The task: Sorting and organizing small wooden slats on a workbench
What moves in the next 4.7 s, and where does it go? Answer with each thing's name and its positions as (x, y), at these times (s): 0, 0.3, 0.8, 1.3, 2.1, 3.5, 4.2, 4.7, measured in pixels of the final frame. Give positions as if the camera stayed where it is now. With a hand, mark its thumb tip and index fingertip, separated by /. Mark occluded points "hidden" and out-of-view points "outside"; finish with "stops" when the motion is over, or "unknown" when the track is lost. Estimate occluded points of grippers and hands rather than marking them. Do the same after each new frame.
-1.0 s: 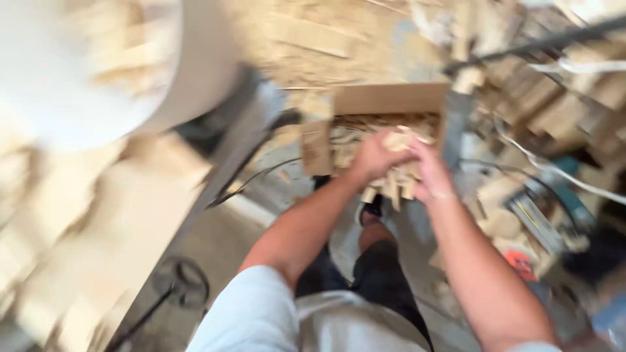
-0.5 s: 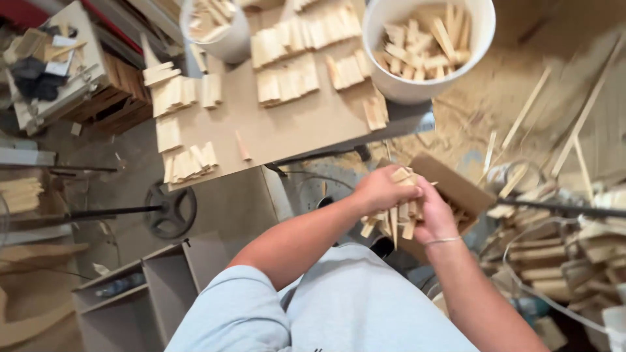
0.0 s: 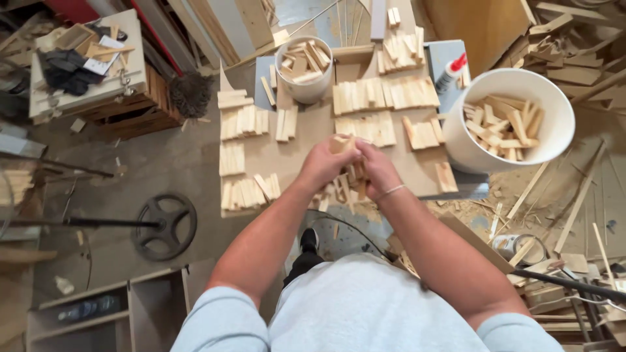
bunch of small wooden slats: (344, 174) (294, 143) stops
reddish wooden slat: (311, 182) (311, 182) (311, 182) (311, 182) (391, 176) (395, 163) (382, 169) (370, 167)
left hand: (368, 164)/(355, 144) (295, 130)/(289, 114) (276, 133)/(276, 122) (264, 137)/(269, 127) (291, 127)/(289, 122) (348, 188)/(355, 171) (361, 196)/(364, 170) (369, 186)/(365, 173)
right hand: (357, 143)/(348, 147) (292, 117)/(298, 118) (292, 123)/(298, 119) (305, 167)/(311, 151) (388, 185)/(397, 185) (370, 189)/(377, 189) (383, 181)/(389, 180) (374, 182)/(373, 177)

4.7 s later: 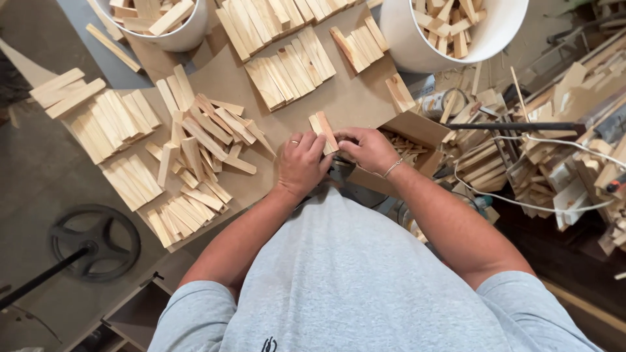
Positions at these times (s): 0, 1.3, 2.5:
pale wooden slat: (319, 133) (307, 149) (326, 145)
tan wooden slat: hidden (301, 164) (328, 130)
left hand: (333, 152)/(324, 140) (300, 162)/(296, 153) (338, 158)/(327, 136)
right hand: (335, 143)/(330, 135) (314, 178)/(299, 160) (343, 136)/(344, 134)

